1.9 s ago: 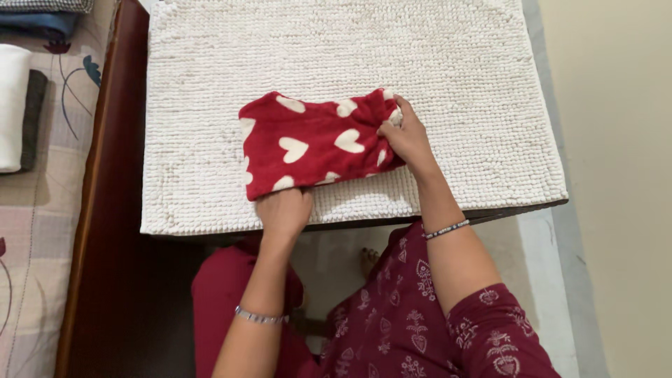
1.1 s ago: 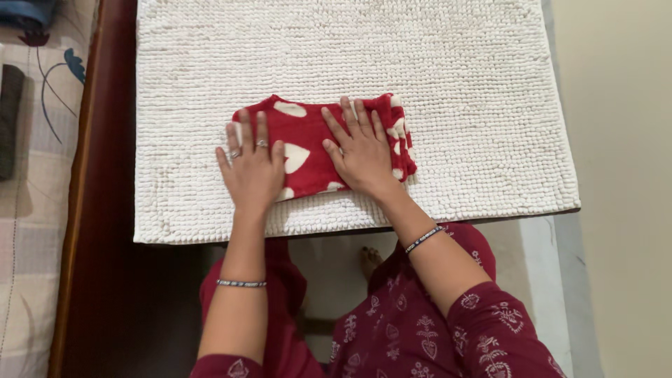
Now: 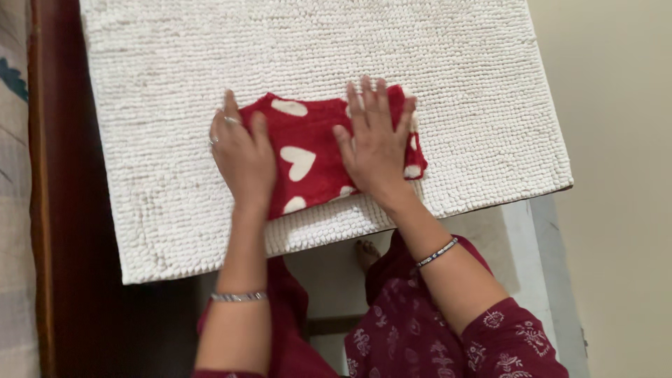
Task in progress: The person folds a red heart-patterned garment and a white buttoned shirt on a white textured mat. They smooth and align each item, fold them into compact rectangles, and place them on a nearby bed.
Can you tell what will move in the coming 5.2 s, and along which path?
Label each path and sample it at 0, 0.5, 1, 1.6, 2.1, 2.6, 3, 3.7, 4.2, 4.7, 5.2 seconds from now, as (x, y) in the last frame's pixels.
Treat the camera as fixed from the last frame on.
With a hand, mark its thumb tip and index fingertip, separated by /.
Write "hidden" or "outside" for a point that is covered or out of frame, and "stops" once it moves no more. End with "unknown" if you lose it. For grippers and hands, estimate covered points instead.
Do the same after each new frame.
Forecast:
red heart-patterned garment: (320, 153) (331, 148) (329, 145) (331, 152) (329, 152) (327, 148) (334, 150) (347, 157) (337, 160) (341, 165) (336, 145)
left hand: (261, 114)/(229, 95) (279, 90)/(270, 94) (315, 100)/(300, 75) (405, 91)/(397, 79) (415, 88)/(399, 85) (428, 110)/(418, 91) (436, 108)/(428, 73) (357, 166)/(350, 129) (271, 170)/(232, 145) (274, 159)/(264, 157) (229, 193)/(252, 186)
right hand: (334, 131)/(348, 90) (275, 209)/(261, 165) (332, 137)/(332, 94) (413, 143)/(432, 127) (409, 156)/(423, 137) (410, 163)/(425, 151) (427, 140)/(428, 146) (338, 169)/(341, 121) (360, 152)/(375, 108) (400, 136)/(396, 120) (427, 192)/(411, 167)

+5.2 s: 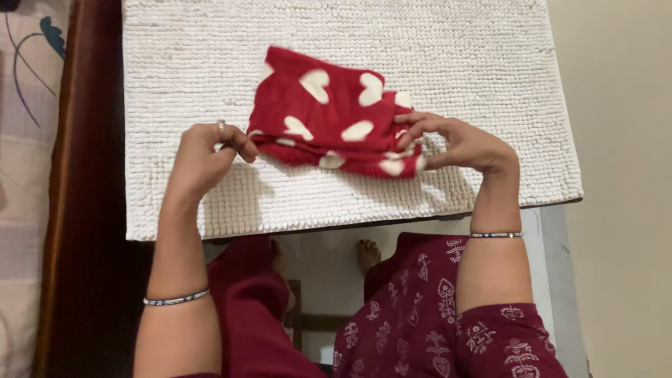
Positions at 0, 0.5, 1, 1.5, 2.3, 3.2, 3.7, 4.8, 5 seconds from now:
red heart-patterned garment: (334, 119) (347, 124) (329, 149) (328, 151) (326, 153) (328, 147) (329, 139) (328, 148) (322, 145)
left hand: (228, 155)/(250, 151) (289, 114)/(265, 117) (256, 152)/(233, 124) (259, 105)/(234, 85) (311, 142)/(297, 108) (310, 142)/(290, 106) (329, 141)/(315, 97) (320, 143)/(304, 107) (273, 130)/(244, 98)
right hand: (418, 174)/(404, 148) (400, 136)/(410, 149) (393, 115)/(424, 88) (399, 107)/(403, 85) (348, 138)/(356, 101) (354, 134)/(362, 96) (313, 140)/(310, 101) (331, 148)/(345, 103) (350, 134)/(371, 92)

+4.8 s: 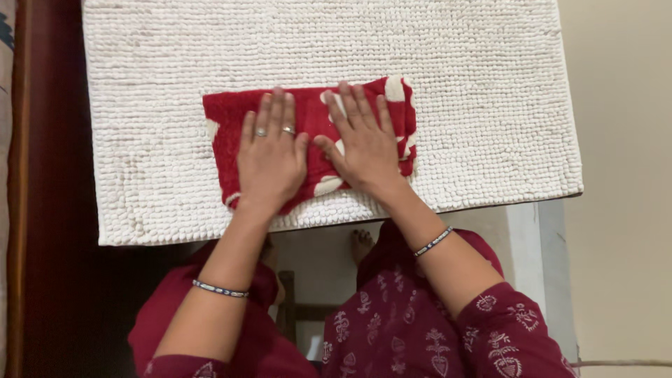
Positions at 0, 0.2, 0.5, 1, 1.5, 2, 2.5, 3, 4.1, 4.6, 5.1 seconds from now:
red heart-patterned garment: (313, 142) (307, 138) (309, 140) (314, 135) (311, 140) (303, 147) (309, 150) (302, 142) (310, 139) (307, 142) (297, 96)
left hand: (305, 136)/(287, 97) (254, 122)/(222, 88) (296, 127)/(265, 84) (255, 120)/(219, 82) (330, 142)/(314, 95) (220, 121)/(184, 90) (301, 137)/(283, 96) (205, 96)/(151, 61) (311, 131)/(297, 87) (216, 112)/(182, 99) (208, 103)/(185, 70)
right hand: (316, 142)/(331, 93) (336, 126)/(359, 81) (325, 122)/(320, 81) (391, 101)/(402, 70) (292, 150)/(303, 95) (356, 120)/(388, 77) (291, 146)/(308, 94) (383, 87)/(417, 47) (308, 134)/(306, 94) (379, 109)/(406, 70) (403, 102)/(403, 79)

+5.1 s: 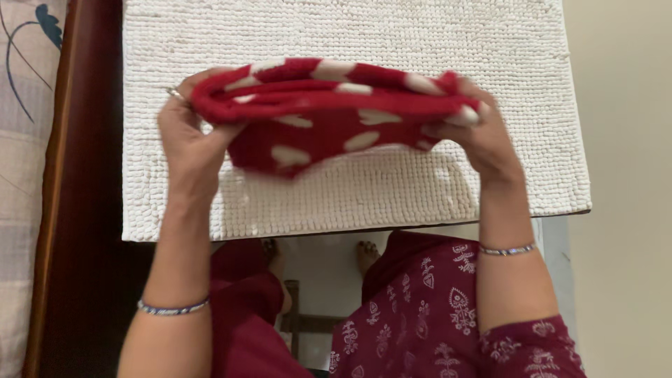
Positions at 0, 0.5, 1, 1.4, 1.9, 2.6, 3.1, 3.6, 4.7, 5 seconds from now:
red heart-patterned garment: (331, 110) (317, 147) (321, 157) (317, 147) (280, 159) (221, 174) outside outside outside outside
left hand: (247, 115)/(230, 84) (223, 151)/(247, 123) (258, 147)/(228, 117) (252, 153)/(224, 159) (197, 176)/(203, 129) (157, 200)/(153, 146) outside outside outside outside
right hand: (432, 119)/(432, 97) (409, 131)/(392, 115) (370, 156)/(393, 117) (393, 143)/(403, 129) (353, 163)/(363, 151) (292, 185)/(301, 161) outside outside outside outside

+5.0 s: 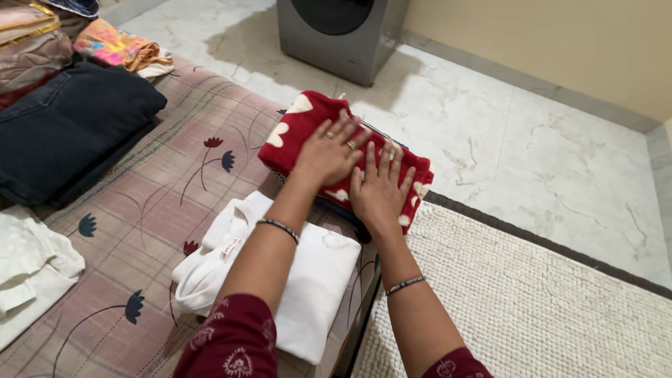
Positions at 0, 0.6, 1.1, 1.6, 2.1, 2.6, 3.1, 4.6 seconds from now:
red heart-patterned garment: (346, 160) (349, 164) (345, 158) (364, 171) stops
white buttoned shirt: (32, 268) (32, 268) (32, 268) (102, 323) outside outside outside outside
left hand: (363, 152)/(372, 127) (331, 148)/(330, 121) (77, 265)/(10, 234) (168, 345)/(146, 331) unknown
right hand: (357, 171)/(375, 142) (357, 174)/(374, 147) (355, 172)/(373, 143) outside/(262, 375) outside outside outside outside

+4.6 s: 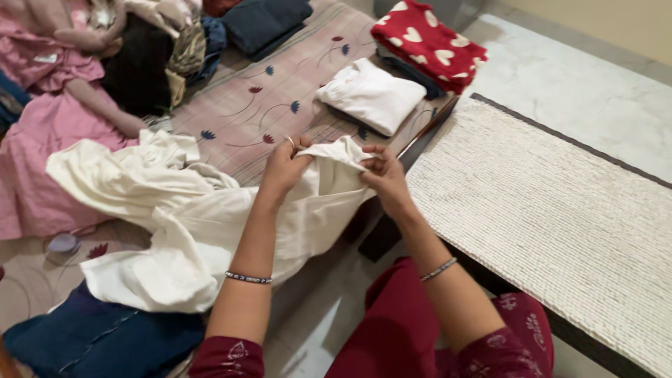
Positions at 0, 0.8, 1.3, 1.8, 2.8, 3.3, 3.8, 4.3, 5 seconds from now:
white buttoned shirt: (247, 229) outside outside outside (633, 194) (614, 199) (604, 201) (598, 206) (594, 199)
left hand: (314, 152)/(314, 144) (576, 130)/(609, 84) outside (600, 246)/(605, 208) (523, 197)/(518, 218) (457, 176)/(445, 169) (566, 230)/(564, 215) (496, 174)/(478, 151) (482, 166)/(469, 143)
right hand: (360, 176)/(363, 154) outside unknown

